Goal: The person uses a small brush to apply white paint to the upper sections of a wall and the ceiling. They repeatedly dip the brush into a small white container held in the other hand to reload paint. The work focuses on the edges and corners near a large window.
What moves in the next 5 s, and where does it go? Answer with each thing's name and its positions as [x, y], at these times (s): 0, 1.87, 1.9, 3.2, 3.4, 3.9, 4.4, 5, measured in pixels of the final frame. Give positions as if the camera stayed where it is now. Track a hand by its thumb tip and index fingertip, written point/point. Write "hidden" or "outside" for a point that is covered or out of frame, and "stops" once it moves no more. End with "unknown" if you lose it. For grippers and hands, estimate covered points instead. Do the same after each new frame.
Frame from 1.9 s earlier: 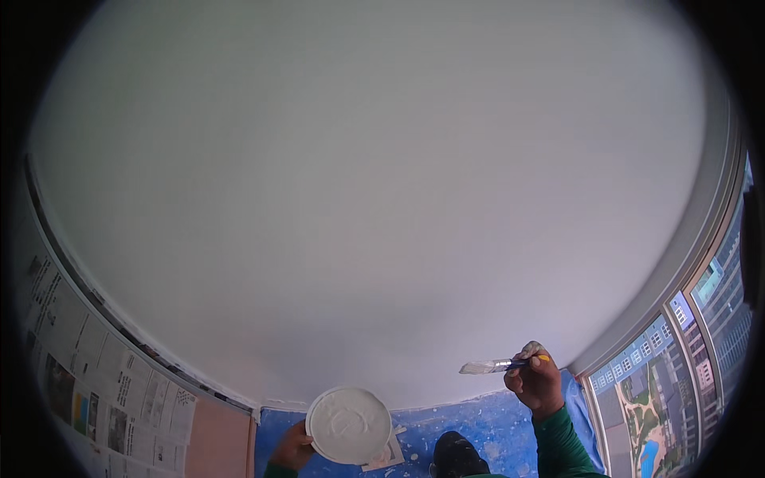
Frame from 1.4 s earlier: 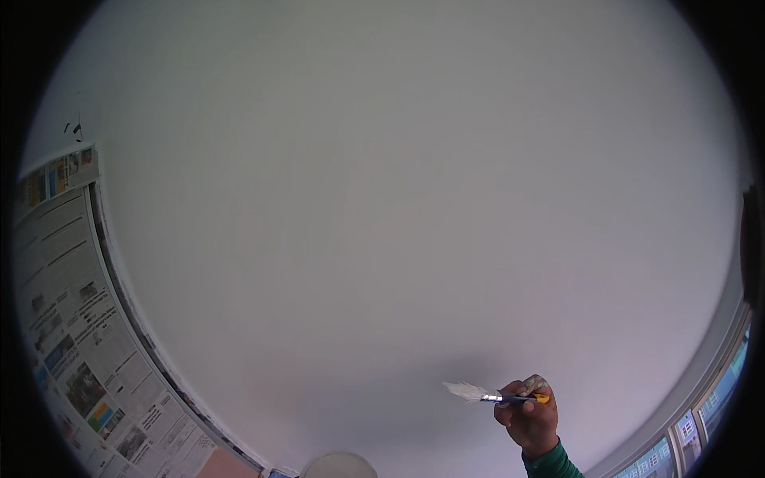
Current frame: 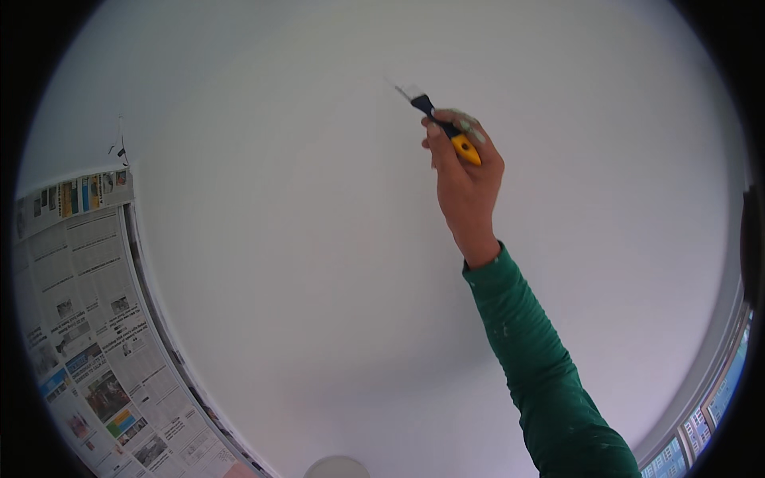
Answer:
white round paint lid: [337, 468] hidden hidden hidden hidden outside outside outside
small paintbrush with black and yellow handle: [433, 115] outside outside [364, 6] [389, 1] [339, 15] [310, 23] [335, 19]
right hand: [436, 128]/[434, 118] [402, 3]/outside [401, 3]/outside [356, 12]/[361, 6] [378, 7]/outside [330, 22]/[337, 13] [303, 33]/[309, 24] [323, 26]/[332, 15]

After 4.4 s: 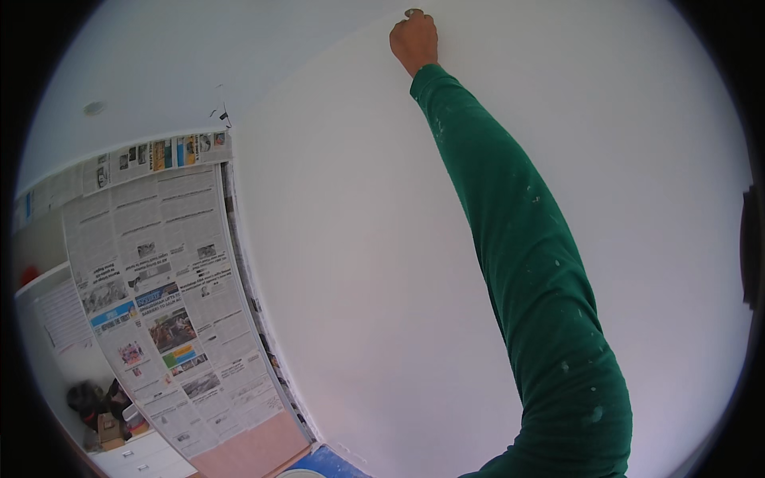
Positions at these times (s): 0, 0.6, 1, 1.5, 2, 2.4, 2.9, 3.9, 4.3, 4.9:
white round paint lid: [301, 474] [297, 475] [301, 471] [310, 468] hidden hidden hidden hidden [332, 450] [322, 464]
small paintbrush with black and yellow handle: [410, 13] [434, 11] [410, 18] [416, 15] [512, 1] outside outside outside [462, 4] [414, 23]
right hand: [404, 22]/[409, 13] [423, 17]/[430, 7] [404, 25]/[408, 17] [411, 27]/[416, 15] outside outside outside outside [459, 6]/outside [410, 27]/[412, 19]

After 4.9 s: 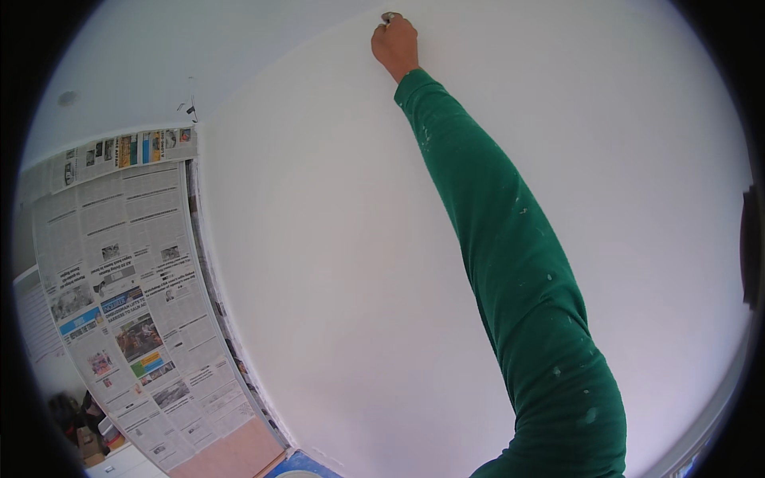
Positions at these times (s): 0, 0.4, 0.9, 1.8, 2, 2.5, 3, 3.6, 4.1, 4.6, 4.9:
white round paint lid: [299, 474] outside [354, 450] [369, 459] [371, 457] [378, 451] [374, 453] [353, 422] [337, 414] [332, 409] [331, 409]
small paintbrush with black and yellow handle: [387, 20] [365, 284] [392, 427] [398, 449] [412, 440] [445, 426] [462, 429] [610, 180] [618, 25] [600, 13] [606, 11]
left hand: outside outside [336, 472]/[336, 457] [347, 477]/[351, 465] [349, 477]/[352, 465] [351, 471]/[355, 458] [343, 471]/[354, 460] [316, 467]/[326, 457] [300, 460]/[310, 450] [298, 458]/[306, 447] [294, 458]/[303, 447]
right hand: [383, 24]/[386, 17] [368, 289]/[364, 286] [401, 429]/[398, 425] [416, 448]/[405, 448] [425, 442]/[416, 440] [455, 421]/[453, 420] [474, 425]/[471, 425] [623, 185]/[615, 175] [619, 27]/[619, 24] [603, 12]/[604, 14] [609, 12]/[612, 19]

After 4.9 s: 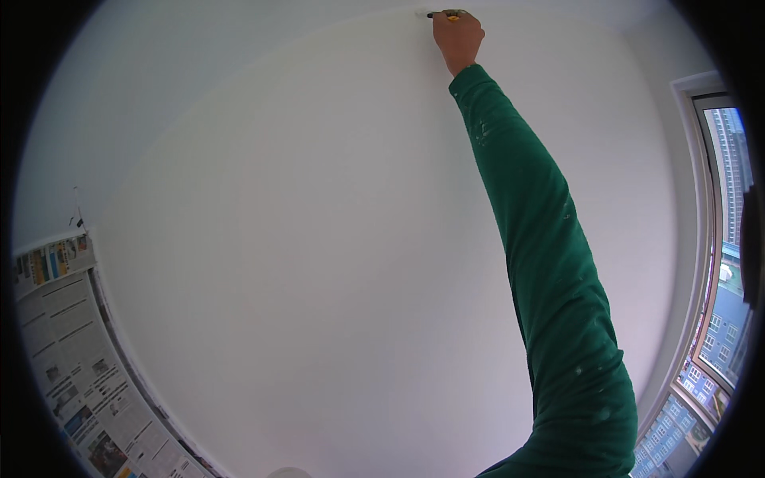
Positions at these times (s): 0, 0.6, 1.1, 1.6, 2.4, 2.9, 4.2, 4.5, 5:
white round paint lid: [289, 473] [282, 477] outside outside outside outside outside outside outside
small paintbrush with black and yellow handle: [438, 14] [444, 12] [443, 11] [424, 15] [436, 13] [405, 18] [375, 26] [324, 39] [418, 17]
right hand: [440, 15]/[446, 20] [445, 9]/[450, 11] [444, 8]/[449, 11] [426, 13]/[430, 17] [436, 10]/[439, 15] [407, 15]/[410, 19] [375, 21]/[377, 28] [323, 39]/[333, 42] [420, 13]/[425, 19]

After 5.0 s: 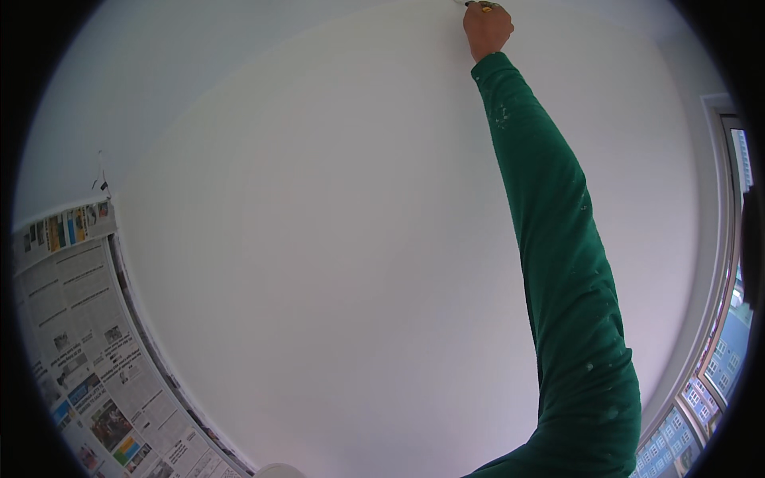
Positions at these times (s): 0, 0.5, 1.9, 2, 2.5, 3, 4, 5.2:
white round paint lid: [279, 472] [283, 477] [293, 459] [293, 458] [296, 456] [293, 458] [296, 457] outside
small paintbrush with black and yellow handle: [472, 5] [372, 19] [516, 9] [515, 9] [508, 9] [503, 10] [495, 10] [453, 16]
right hand: [475, 1]/[478, 7] [369, 19]/[375, 23] [523, 4]/[519, 9] [520, 3]/[515, 8] [522, 5]/[518, 11] [508, 2]/[505, 7] [505, 13]/[501, 8] [459, 17]/[452, 10]

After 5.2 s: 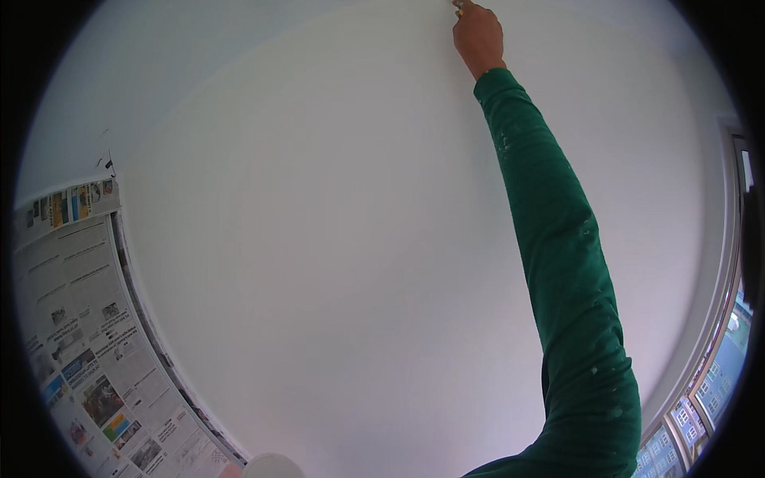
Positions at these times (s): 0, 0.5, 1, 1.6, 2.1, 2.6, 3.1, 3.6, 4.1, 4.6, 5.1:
white round paint lid: [274, 467] outside outside outside outside outside outside outside outside outside outside
small paintbrush with black and yellow handle: [459, 10] [284, 38] [324, 368] outside outside outside outside outside outside outside outside
right hand: [465, 11]/[459, 3] [291, 46]/[284, 38] [326, 370]/[322, 363] outside outside outside outside outside outside outside outside

